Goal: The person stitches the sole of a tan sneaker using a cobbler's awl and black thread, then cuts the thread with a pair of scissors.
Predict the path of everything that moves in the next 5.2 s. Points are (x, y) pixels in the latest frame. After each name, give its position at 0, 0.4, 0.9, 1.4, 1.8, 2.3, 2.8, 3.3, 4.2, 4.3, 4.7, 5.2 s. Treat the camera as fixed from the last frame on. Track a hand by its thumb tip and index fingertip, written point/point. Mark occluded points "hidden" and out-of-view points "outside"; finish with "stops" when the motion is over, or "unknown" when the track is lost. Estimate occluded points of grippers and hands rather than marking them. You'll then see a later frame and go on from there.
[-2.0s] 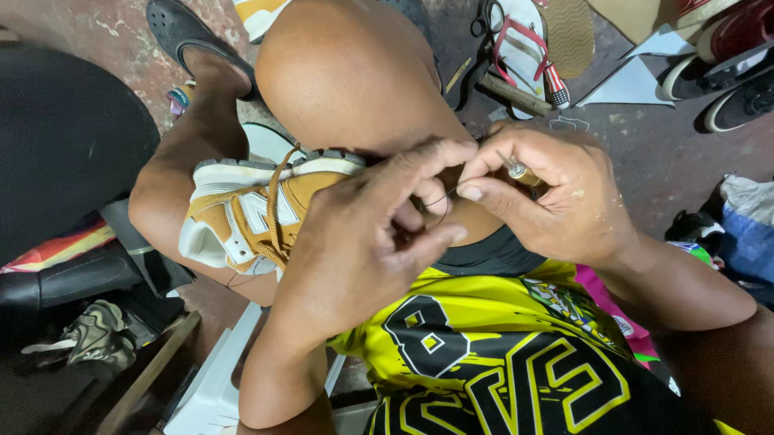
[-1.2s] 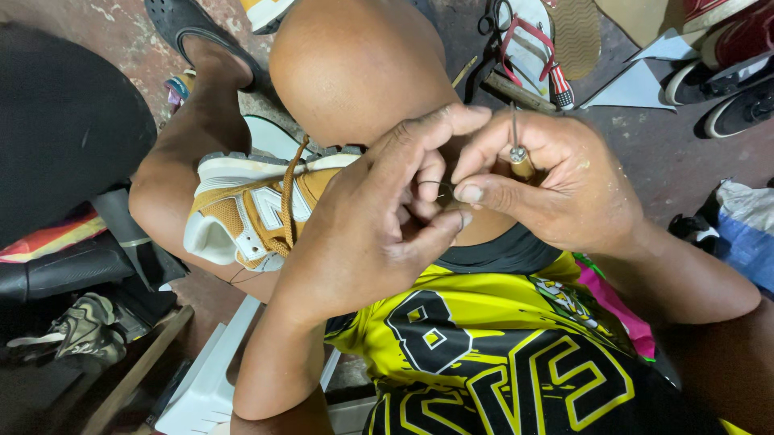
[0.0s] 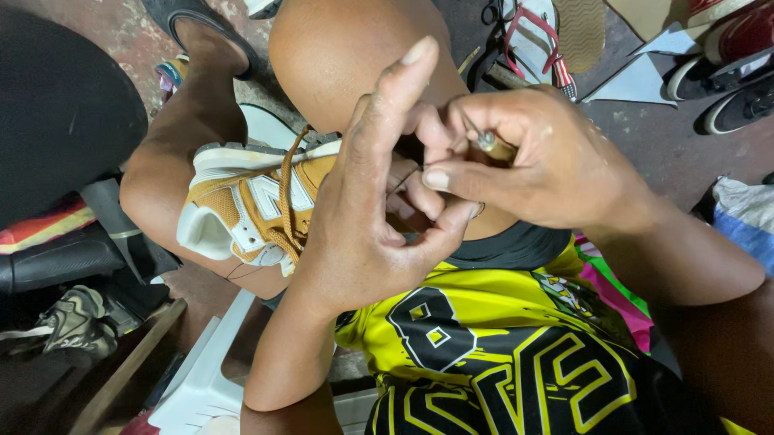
tan and white sneaker: (276, 202) (276, 202) (276, 202) (318, 209) (308, 213) (293, 213) (299, 202) (304, 200) (302, 196) stops
wooden-handled cobbler's awl: (489, 143) (547, 94) (516, 222) (484, 215) (507, 170) (488, 172) (477, 166) (476, 173) (486, 195) (500, 198) (460, 182) (505, 149)
black thread: (411, 179) (455, 194) (455, 205) (242, 279) (263, 279) (228, 262) (196, 264) (193, 275) (416, 202) (421, 207) (418, 206) (449, 189)
left hand: (468, 204)/(412, 58) (463, 215)/(418, 65) (457, 201)/(410, 59) (178, 287)/(147, 267) (292, 277)/(268, 272) (229, 274)/(219, 267) (140, 285)/(139, 290) (272, 246)/(275, 218) (275, 222)/(279, 207) (275, 221)/(279, 207) (268, 217)/(277, 205) (258, 225)/(255, 196)
right hand: (441, 176)/(464, 169) (541, 71)/(524, 76) (489, 219)/(479, 190) (428, 259)/(448, 173) (446, 197)/(472, 123) (433, 208)/(458, 128) (429, 210)/(438, 129) (424, 210)/(437, 133) (465, 251)/(449, 106) (482, 246)/(455, 111) (429, 208)/(431, 191) (488, 174)/(484, 187)

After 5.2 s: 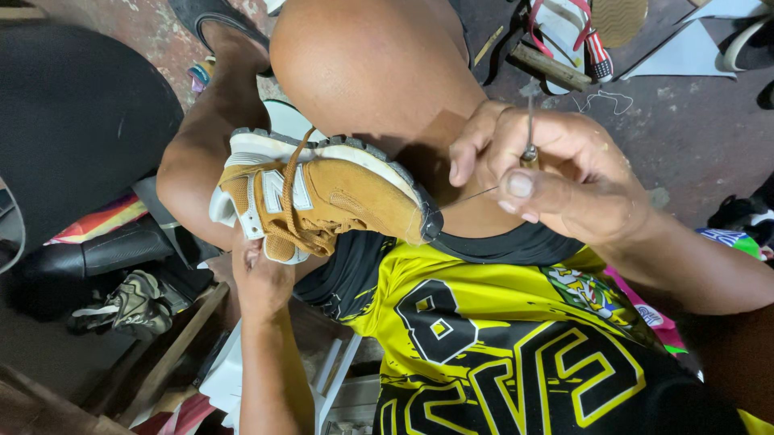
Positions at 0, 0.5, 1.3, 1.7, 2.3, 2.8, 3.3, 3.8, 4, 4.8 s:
tan and white sneaker: (321, 193) (318, 194) (306, 187) (307, 189) (282, 268) (274, 276) (279, 261) (287, 203) (289, 194) (272, 198)
wooden-handled cobbler's awl: (530, 155) (468, 171) (469, 147) (547, 122) (429, 309) (380, 333) (389, 318) (452, 239) (467, 210) (455, 200)
black thread: (469, 197) (437, 229) (444, 216) (479, 157) (235, 249) stops
left hand: (284, 224)/(280, 196) (303, 216)/(299, 198) (408, 277)/(358, 229) (430, 238)/(397, 168) (388, 309)/(286, 285) (381, 309)/(292, 291) (391, 293)/(309, 274) (423, 235)/(382, 179) (430, 236)/(395, 158) (428, 230)/(399, 147)
right hand: (510, 181)/(507, 194) (464, 191)/(474, 209) (468, 158)/(469, 180) (529, 128)/(526, 155) (436, 284)/(398, 271) (410, 314)/(360, 310) (429, 300)/(373, 296) (484, 253)/(439, 220) (509, 238)/(463, 200) (491, 215)/(452, 190)

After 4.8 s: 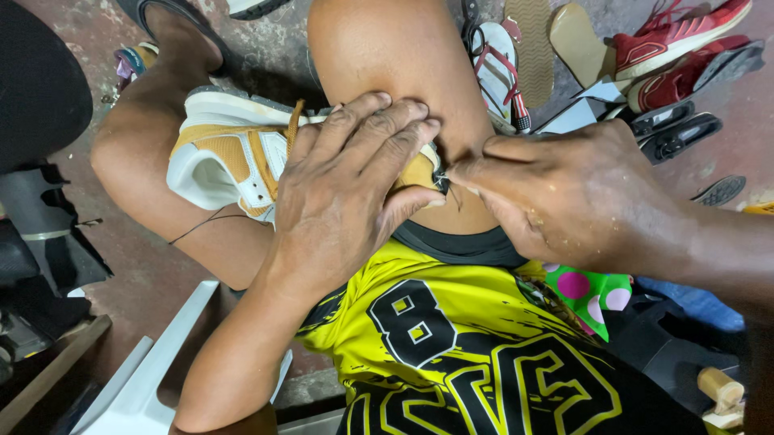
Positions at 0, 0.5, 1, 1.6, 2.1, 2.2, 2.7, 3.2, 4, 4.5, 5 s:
tan and white sneaker: (284, 157) (281, 173) (297, 188) (320, 177) (357, 167) (355, 177) (368, 162) (370, 173) (367, 192) (358, 190) (354, 187)
wooden-handled cobbler's awl: (466, 179) (518, 155) (579, 128) (579, 128) (579, 128) (579, 128) (579, 128) (579, 128) (524, 153) hidden hidden
black thread: (203, 225) (203, 225) (197, 249) (214, 252) (168, 263) (188, 251) (318, 254) (233, 248) (222, 259) stops
left hand: (440, 205)/(428, 118) (430, 205)/(410, 120) (279, 244)/(226, 228) (304, 255)/(284, 237) (254, 284)/(248, 265) (325, 249)/(319, 234) (291, 284)/(294, 274) (370, 227)/(366, 200) (369, 239)/(367, 208) (372, 238)/(373, 211) (367, 228)/(372, 200)
right hand: (495, 196)/(463, 170) (461, 190)/(469, 177) (353, 266)/(281, 238) (336, 228)/(359, 240) (369, 241)/(400, 250) (363, 251)/(394, 260) (365, 260)/(369, 247) (393, 278)/(391, 258) (551, 162)/(532, 150) (531, 170)/(496, 151) (513, 202)/(475, 163)

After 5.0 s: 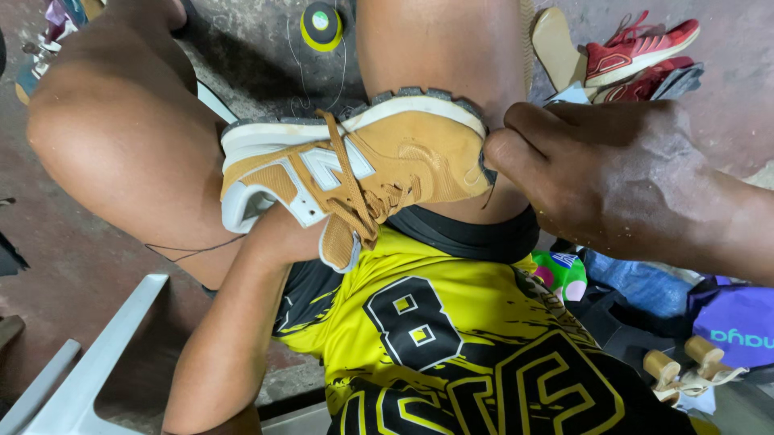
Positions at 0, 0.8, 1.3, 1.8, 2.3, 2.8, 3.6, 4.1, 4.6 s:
tan and white sneaker: (353, 169) (362, 167) (370, 167) (435, 139) stops
wooden-handled cobbler's awl: hidden (562, 135) (606, 111) (630, 127) (601, 153) (626, 145) (578, 112) (642, 110) (598, 99)
black thread: (193, 250) (203, 235) (553, 127) (560, 129) (522, 132) (571, 136) (552, 182) (551, 133) (565, 179)
left hand: (364, 215)/(370, 185) (351, 212)/(353, 174) (342, 209)/(346, 172) (553, 201)/(547, 155) (521, 93)/(513, 91) (546, 130)/(584, 38) (574, 186)/(593, 28) (554, 133)/(537, 22) (583, 190)/(576, 27)
right hand: (545, 198)/(516, 154) (554, 163)/(617, 133) (582, 146)/(671, 100) (571, 163)/(654, 128) (538, 192)/(557, 142) (576, 161)/(579, 151) (536, 161)/(534, 148) (590, 131)/(589, 125) (561, 130)/(542, 134)

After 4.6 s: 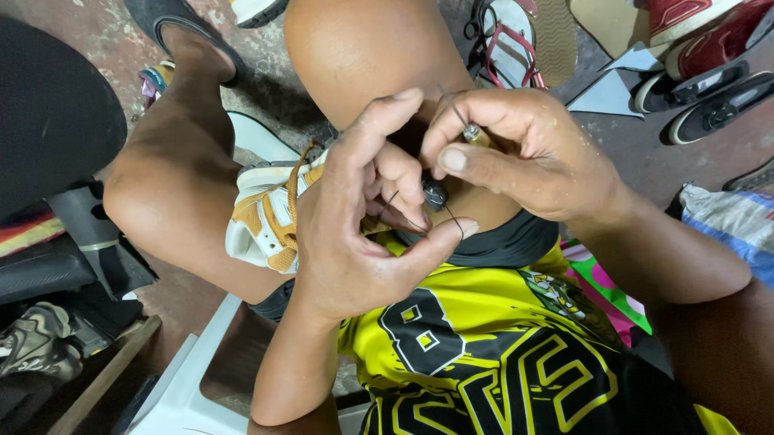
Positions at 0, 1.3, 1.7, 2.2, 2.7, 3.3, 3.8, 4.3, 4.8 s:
tan and white sneaker: (284, 211) (284, 211) (284, 211) (324, 183) (296, 229) (285, 225) (295, 219) (265, 255) (334, 208)
wooden-handled cobbler's awl: (474, 134) (505, 172) (473, 196) (477, 188) (491, 150) (495, 152) (499, 153) (487, 166) (470, 191)
black thread: (445, 215) (451, 213) (447, 210) (445, 180) hidden hidden (270, 268) (267, 270) (454, 171)
left hand: (468, 222)/(402, 91) (460, 198)/(426, 105) (453, 199)/(422, 109) (387, 225)/(357, 197) (267, 295)/(249, 283) (290, 257)/(292, 254) (173, 316)/(192, 355) (282, 267)/(278, 240) (307, 236)/(315, 233)
right hand: (448, 166)/(439, 169) (514, 173)/(502, 150) (452, 239)/(436, 151) (431, 221)/(422, 155) (447, 187)/(449, 120) (440, 177)/(449, 110) (442, 184)/(443, 131) (429, 193)/(432, 137) (430, 241)/(430, 125)

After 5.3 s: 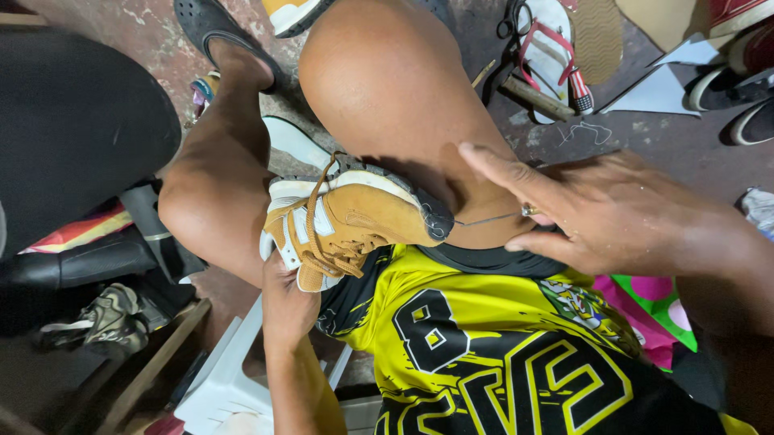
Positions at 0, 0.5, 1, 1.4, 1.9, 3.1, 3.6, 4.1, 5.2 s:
tan and white sneaker: (351, 220) (346, 240) (345, 238) (346, 236) (348, 221) (347, 210) (347, 206) (364, 208) (371, 199)
wooden-handled cobbler's awl: (530, 211) (464, 215) (458, 217) (442, 233) (465, 232) (499, 213) (469, 235) (634, 73) (471, 38)
black thread: (462, 222) (397, 241) (326, 261) (264, 278) (264, 278) (264, 278) (262, 284) hidden (352, 192)
left hand: (330, 248)/(331, 232) (328, 257)/(322, 238) (328, 256)/(314, 235) (329, 252)/(315, 231) (328, 248)/(327, 234) (329, 240)/(327, 218) (314, 239)/(323, 244) (245, 282)/(213, 270) (381, 215)/(349, 145)
right hand: (515, 247)/(480, 142) (448, 228)/(418, 206) (440, 230)/(407, 209) (433, 239)/(395, 228) (458, 239)/(441, 238) (451, 241)/(470, 236) (421, 233)/(441, 228) (637, 61)/(612, 87) (499, 13)/outside

